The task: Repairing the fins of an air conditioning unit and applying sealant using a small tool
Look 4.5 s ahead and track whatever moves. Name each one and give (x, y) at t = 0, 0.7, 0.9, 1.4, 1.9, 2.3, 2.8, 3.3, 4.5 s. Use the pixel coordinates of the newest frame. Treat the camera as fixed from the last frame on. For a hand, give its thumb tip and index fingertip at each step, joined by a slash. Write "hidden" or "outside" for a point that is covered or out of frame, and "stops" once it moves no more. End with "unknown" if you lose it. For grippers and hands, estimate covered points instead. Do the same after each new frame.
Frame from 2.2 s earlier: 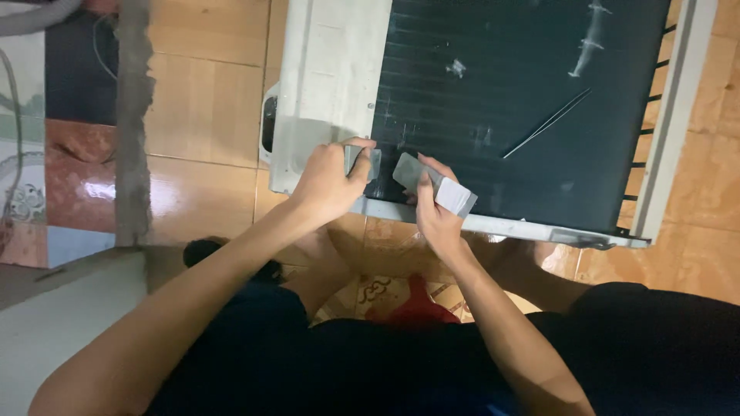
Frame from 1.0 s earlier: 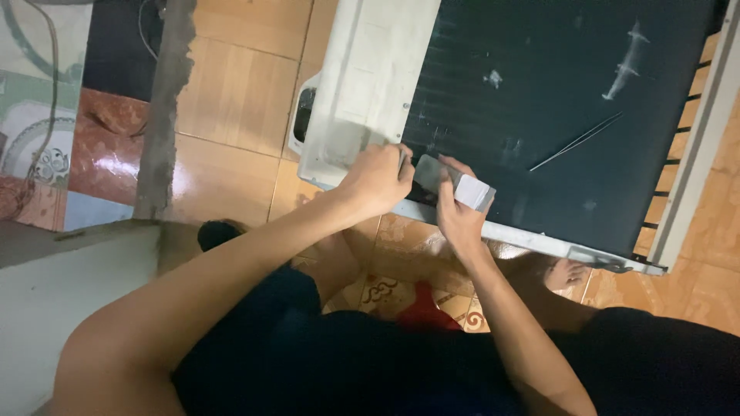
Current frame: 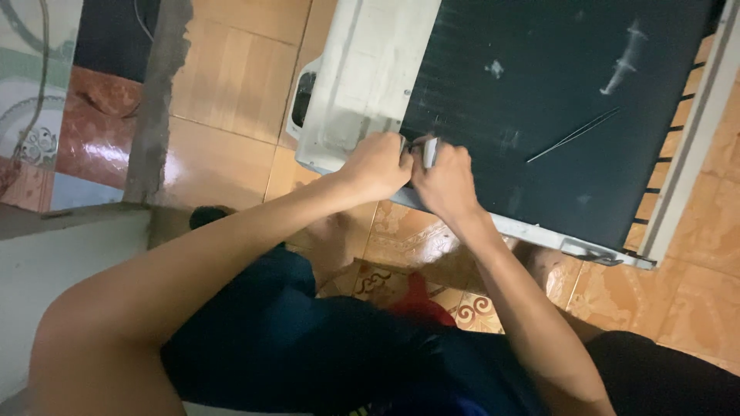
metal strip with white label: (428, 151) (438, 179) (437, 178) (470, 171) (459, 171) (456, 177) stops
plain gray metal strip: (405, 148) (404, 155) (405, 152) (409, 147) (410, 153) (406, 127) (401, 134) (402, 134) (410, 140)
left hand: (407, 156)/(398, 169) (412, 158)/(398, 174) (414, 159)/(398, 172) (409, 160)/(400, 174) (406, 164)/(402, 171) (407, 135)/(404, 156) (406, 133)/(407, 144) (409, 134)/(405, 147) (410, 147)/(402, 160)
right hand: (410, 151)/(412, 158) (410, 176)/(401, 178) (419, 175)/(407, 169) (459, 162)/(450, 152) (447, 166)/(439, 154) (444, 170)/(437, 162) (446, 177)/(436, 165) stops

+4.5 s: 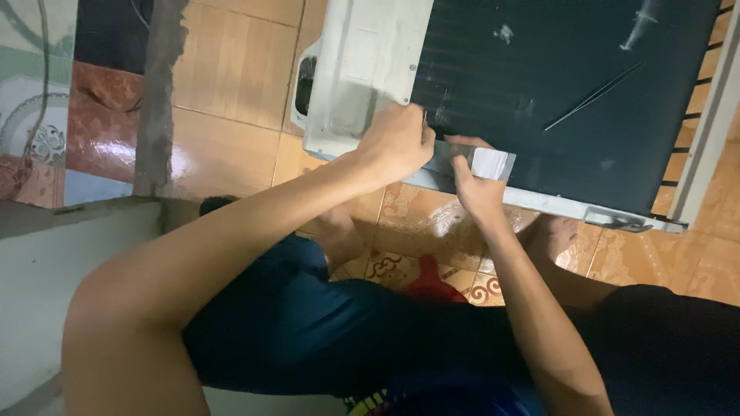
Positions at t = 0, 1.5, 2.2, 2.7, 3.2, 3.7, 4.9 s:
metal strip with white label: (472, 161) (467, 160) (467, 160) (468, 157) (456, 149) (439, 146) (442, 159)
plain gray metal strip: (423, 122) (415, 121) (422, 122) (427, 117) (421, 130) (424, 129) (415, 142)
left hand: (424, 130)/(415, 144) (421, 121)/(420, 130) (423, 124)/(421, 134) (425, 125)/(420, 139) (421, 136)/(413, 150) (424, 142)/(415, 149) (419, 149)/(409, 154)
right hand: (457, 163)/(448, 148) (456, 160)/(447, 146) (452, 154)/(442, 142) (453, 151)/(444, 139) (439, 147)/(429, 137) (420, 144)/(422, 154) (432, 157)/(425, 149)

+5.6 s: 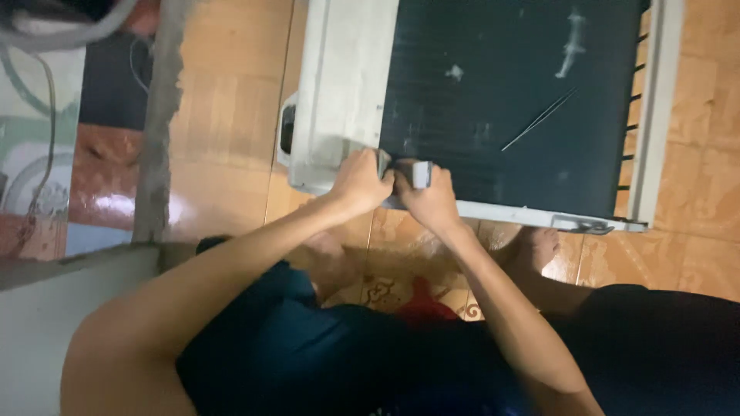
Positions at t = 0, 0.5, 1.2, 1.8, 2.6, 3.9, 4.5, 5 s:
metal strip with white label: (417, 174) (425, 176) (438, 167) (434, 163) (432, 161) (454, 145) (411, 150) (407, 178)
plain gray metal strip: (383, 164) (378, 159) (372, 146) (368, 143) (365, 137) (388, 135) (386, 88) (400, 119)
left hand: (396, 175)/(383, 172) (390, 169)/(390, 161) (386, 156)/(383, 148) (379, 148)/(382, 141) (373, 139)/(382, 131) (371, 141)/(414, 94) (400, 86)/(406, 81) (375, 120)/(406, 93)
right hand: (394, 176)/(392, 169) (398, 171)/(391, 166) (414, 164)/(411, 158) (412, 154)/(408, 148) (409, 151)/(412, 143) (427, 156)/(460, 118) (403, 169)/(416, 140) (539, 170)/(533, 159)

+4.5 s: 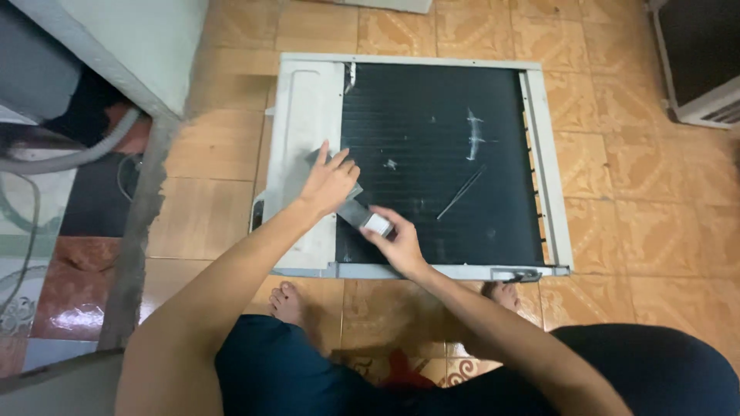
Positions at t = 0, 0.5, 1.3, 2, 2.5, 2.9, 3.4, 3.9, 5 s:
metal strip with white label: (364, 218) (365, 245) stops
plain gray metal strip: (336, 174) (349, 200) stops
metal tweezers: (461, 193) (461, 193) (452, 205) (498, 141) (545, 116) (521, 133) hidden hidden hidden
left hand: (349, 175)/(353, 171) (334, 202)/(355, 180) (337, 179)/(342, 164) (329, 172)/(332, 160) (310, 169)/(313, 154) (305, 167)/(306, 153) (302, 162)/(302, 146) (301, 160)/(303, 144) (236, 166)/(228, 162)
right hand: (360, 233)/(367, 210) (464, 218)/(458, 211) (488, 199)/(482, 192) (514, 171)/(511, 170) (538, 152)/(536, 149) (539, 164)/(532, 168) (576, 144)/(569, 146) (564, 170)/(564, 163) (558, 217)/(563, 205)

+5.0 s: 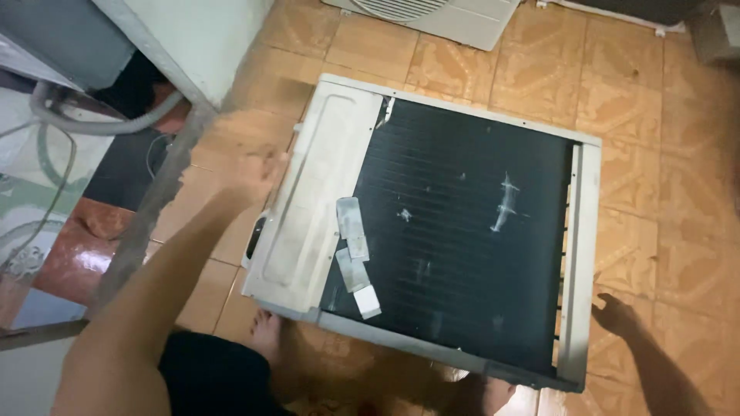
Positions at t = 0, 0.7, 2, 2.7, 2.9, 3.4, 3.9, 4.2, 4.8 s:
metal tweezers: hidden hidden (586, 195) (601, 196) (601, 196) (544, 194) (475, 222) (423, 244) (331, 157)
left hand: (281, 159)/(276, 155) (249, 164)/(240, 158) (305, 154)/(290, 154) (285, 148)/(277, 151) (283, 148)/(278, 150) (287, 151)/(286, 156) (438, 228)/(429, 215) (417, 236)/(413, 237) (319, 168)/(326, 159)
right hand: (589, 305)/(597, 294) (556, 326)/(560, 320) (584, 211)/(585, 206) (597, 218)/(599, 222) (593, 217)/(598, 216) (551, 216)/(548, 196) (441, 238)/(438, 228) (438, 252)/(430, 237) (450, 237)/(454, 234)

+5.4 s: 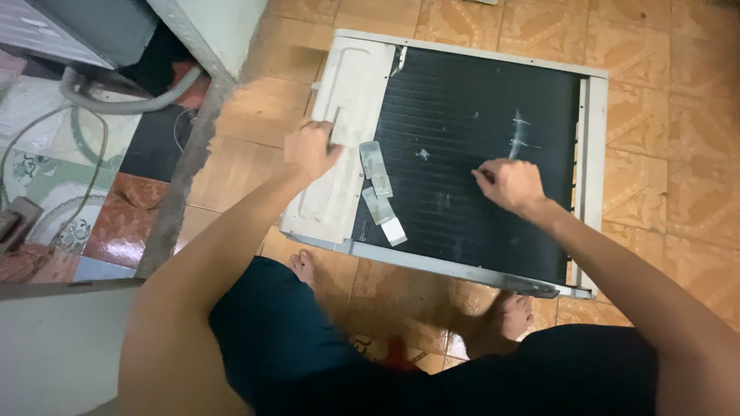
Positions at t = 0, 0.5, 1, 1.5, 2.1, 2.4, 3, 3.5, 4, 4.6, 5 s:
metal strip with white label: (384, 216) (384, 216) (388, 222) (356, 168) (362, 186) (364, 182) (357, 162) (379, 134) (434, 176) (486, 137) (505, 138)
plain gray metal strip: (375, 169) (375, 169) (375, 169) (370, 169) (377, 179) (378, 176) (372, 166) (384, 144) (424, 153) (434, 145) (396, 154)
left hand: (339, 148)/(332, 131) (399, 241)/(398, 176) (400, 242)/(400, 183) (376, 207)/(396, 186) (372, 205)/(377, 170) (370, 201)/(380, 176) (376, 197)/(392, 173) (357, 107)/(362, 120) (430, 136)/(422, 152) (431, 142)/(427, 140) (412, 143)/(423, 148)
right hand: (478, 175)/(484, 174) (528, 162)/(533, 162) (533, 170)/(541, 170) (538, 169)/(546, 170) (542, 166)/(552, 167) (544, 165)/(561, 172) (544, 159)/(562, 168) (534, 155)/(542, 158) (423, 197)/(425, 192) (468, 141)/(459, 163) (479, 132)/(482, 157)

